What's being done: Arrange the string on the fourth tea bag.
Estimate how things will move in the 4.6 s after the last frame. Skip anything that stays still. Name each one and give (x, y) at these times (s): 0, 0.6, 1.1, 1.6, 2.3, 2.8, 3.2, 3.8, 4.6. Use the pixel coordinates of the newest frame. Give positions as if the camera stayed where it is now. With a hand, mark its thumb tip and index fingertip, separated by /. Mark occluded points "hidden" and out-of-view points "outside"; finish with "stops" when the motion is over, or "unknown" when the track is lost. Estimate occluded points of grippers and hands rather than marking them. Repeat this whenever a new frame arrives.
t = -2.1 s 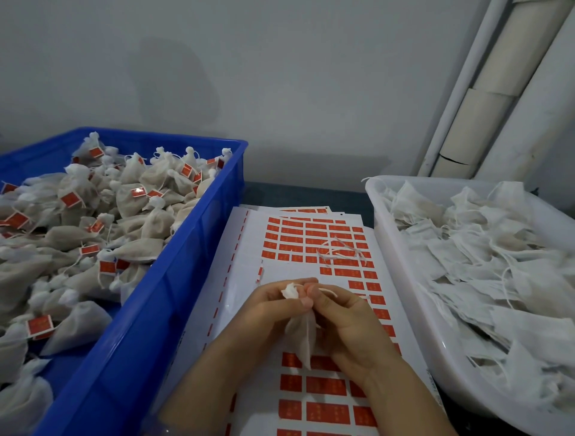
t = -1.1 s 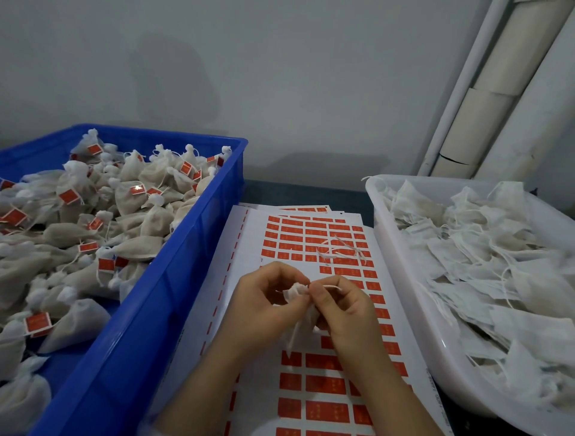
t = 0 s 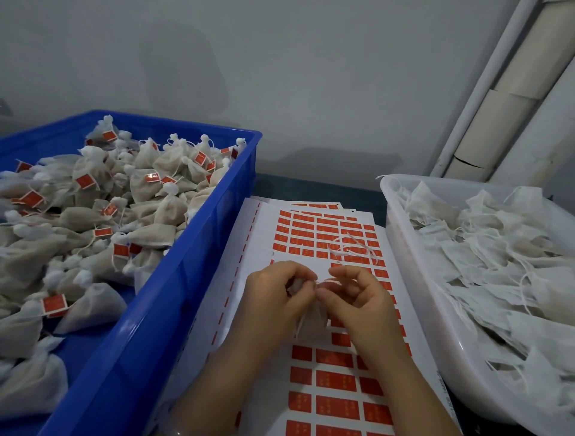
white drawstring tea bag: (311, 315) (316, 311) (317, 302) (317, 317) (322, 311) (324, 312) (329, 314) (327, 318) (319, 317)
left hand: (315, 277)/(318, 274) (320, 278)/(325, 275) (312, 275)/(314, 265) (320, 278)/(320, 273) (322, 286)/(319, 276) (331, 282)/(329, 282) (335, 287)/(333, 282) (324, 284)/(329, 285) (318, 274)/(327, 268)
right hand: (314, 289)/(327, 270) (315, 284)/(321, 279) (321, 280)/(329, 279) (314, 287)/(322, 281) (325, 282)/(320, 275) (323, 283)/(327, 281) (329, 279)/(329, 280) (327, 280)/(326, 283) (321, 278)/(321, 279)

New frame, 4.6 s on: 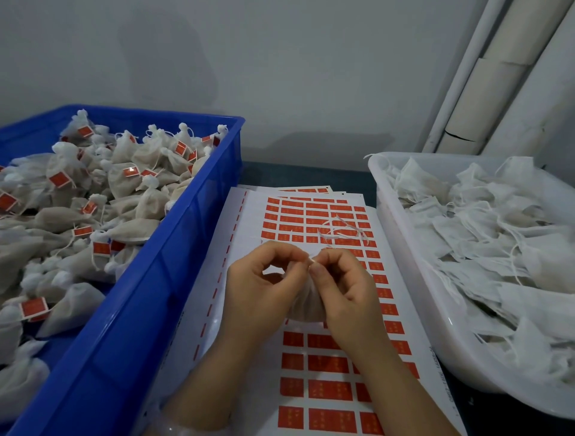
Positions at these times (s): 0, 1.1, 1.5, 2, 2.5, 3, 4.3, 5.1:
white drawstring tea bag: (306, 302) (299, 304) (301, 306) (298, 305) (300, 308) (314, 295) (318, 317) (322, 313)
left hand: (304, 259)/(311, 252) (297, 261)/(311, 266) (301, 262)/(310, 271) (312, 267)/(314, 268) (311, 275)/(316, 278) (326, 280)/(317, 282) (308, 302)/(311, 296) (328, 298)/(321, 291)
right hand: (306, 262)/(306, 264) (294, 271)/(301, 263) (303, 270)/(304, 264) (313, 266)/(314, 261) (318, 262)/(322, 264) (326, 258)/(328, 261) (316, 262)/(315, 270) (337, 254)/(332, 262)

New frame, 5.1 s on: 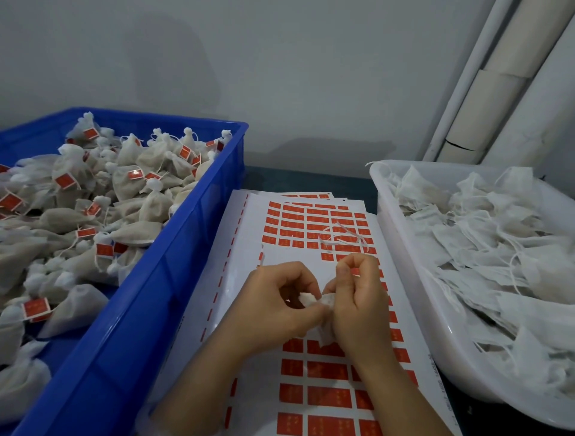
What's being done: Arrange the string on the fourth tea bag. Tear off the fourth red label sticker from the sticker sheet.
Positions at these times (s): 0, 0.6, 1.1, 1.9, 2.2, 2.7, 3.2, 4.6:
white drawstring tea bag: (323, 319) (320, 325) (296, 297) (271, 289) (276, 296) stops
left hand: (328, 304)/(322, 297) (321, 308)/(317, 307) (301, 256)/(284, 233) (268, 251)/(252, 236) (272, 255)/(261, 241) stops
right hand: (338, 261)/(333, 268) (336, 261)/(331, 270) (340, 260)/(335, 270) (330, 275)/(321, 255) (329, 286)/(311, 273) (327, 287)/(320, 289) stops

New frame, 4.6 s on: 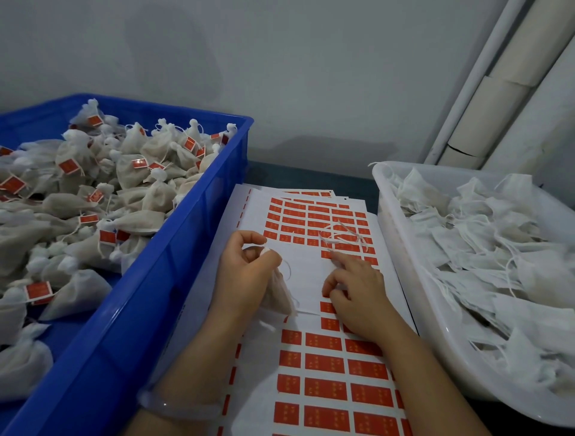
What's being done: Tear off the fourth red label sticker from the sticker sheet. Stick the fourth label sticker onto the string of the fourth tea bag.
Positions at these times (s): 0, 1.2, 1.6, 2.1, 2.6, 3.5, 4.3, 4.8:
white drawstring tea bag: (278, 292) (282, 295) (280, 296) (291, 302) (286, 307) (291, 314) (287, 309) (289, 337)
red label sticker: hidden (341, 295) (340, 286) (337, 273) (329, 262) (341, 260) (317, 288) (322, 284)
left hand: (273, 248)/(264, 236) (279, 250)/(270, 240) (280, 253)/(271, 241) (293, 265)/(286, 246) (292, 273)/(300, 266) (298, 276)/(311, 275) (297, 265)/(287, 249) (285, 244)/(280, 243)
right hand: (326, 281)/(320, 283) (323, 285)/(320, 284) (340, 265)/(334, 271) (338, 258)/(339, 254) (333, 262)/(327, 255) (338, 263)/(324, 260) (322, 277)/(310, 282) (323, 276)/(313, 279)

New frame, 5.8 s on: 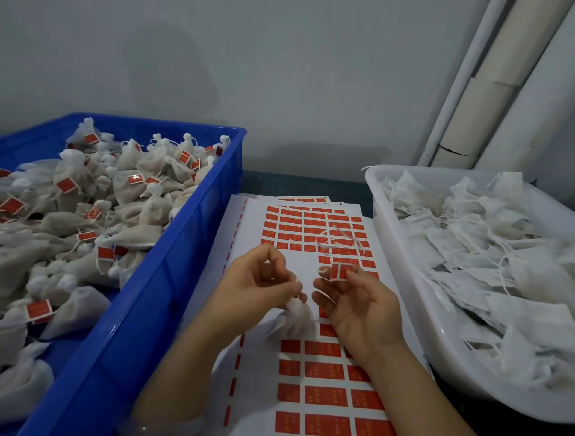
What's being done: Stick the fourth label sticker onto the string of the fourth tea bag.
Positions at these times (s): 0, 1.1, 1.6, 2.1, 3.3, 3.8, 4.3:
red label sticker: (340, 271) (306, 313) (310, 303) (316, 273) (319, 279) (318, 276) (308, 270)
left hand: (296, 286)/(290, 277) (286, 266)/(272, 256) (293, 273)/(301, 262) (314, 280)/(321, 256) (320, 290)/(328, 258) (327, 278)/(313, 241) (306, 276)/(314, 273)
right hand: (341, 268)/(326, 261) (310, 297)/(299, 303) (308, 284)/(307, 295) (326, 279)/(317, 274) (314, 275)/(318, 281) (315, 272)/(323, 278) (319, 278)/(316, 259)

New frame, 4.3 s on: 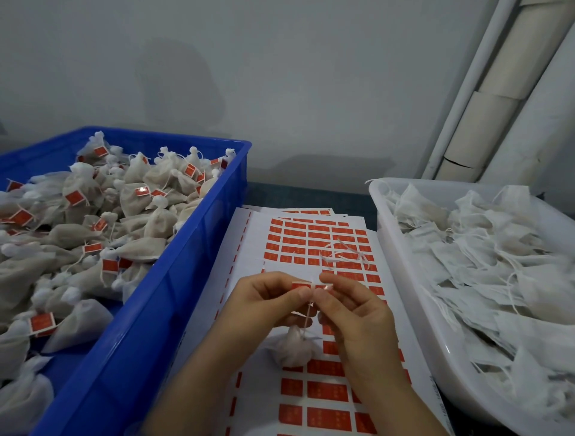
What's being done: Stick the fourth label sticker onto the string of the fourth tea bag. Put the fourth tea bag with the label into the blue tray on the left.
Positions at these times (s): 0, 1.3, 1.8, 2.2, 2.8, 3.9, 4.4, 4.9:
white drawstring tea bag: (295, 348) (294, 350) (293, 350) (294, 350) (294, 349) (289, 346) (227, 198) (179, 219)
red label sticker: (311, 286) (311, 299) (315, 297) (315, 296) (310, 290) (307, 283) hidden hidden
left hand: (309, 292)/(317, 289) (318, 308)/(314, 296) (311, 302)/(318, 294) (314, 300)/(324, 289) (308, 290)/(308, 286) (296, 273)/(301, 277) (227, 245)/(239, 236) (272, 261)/(284, 268)
right hand: (321, 295)/(319, 274) (312, 312)/(306, 295) (318, 309)/(306, 296) (319, 306)/(310, 286) (312, 290)/(310, 289) (285, 313)/(285, 323) (224, 174)/(219, 162) (215, 203)/(212, 184)

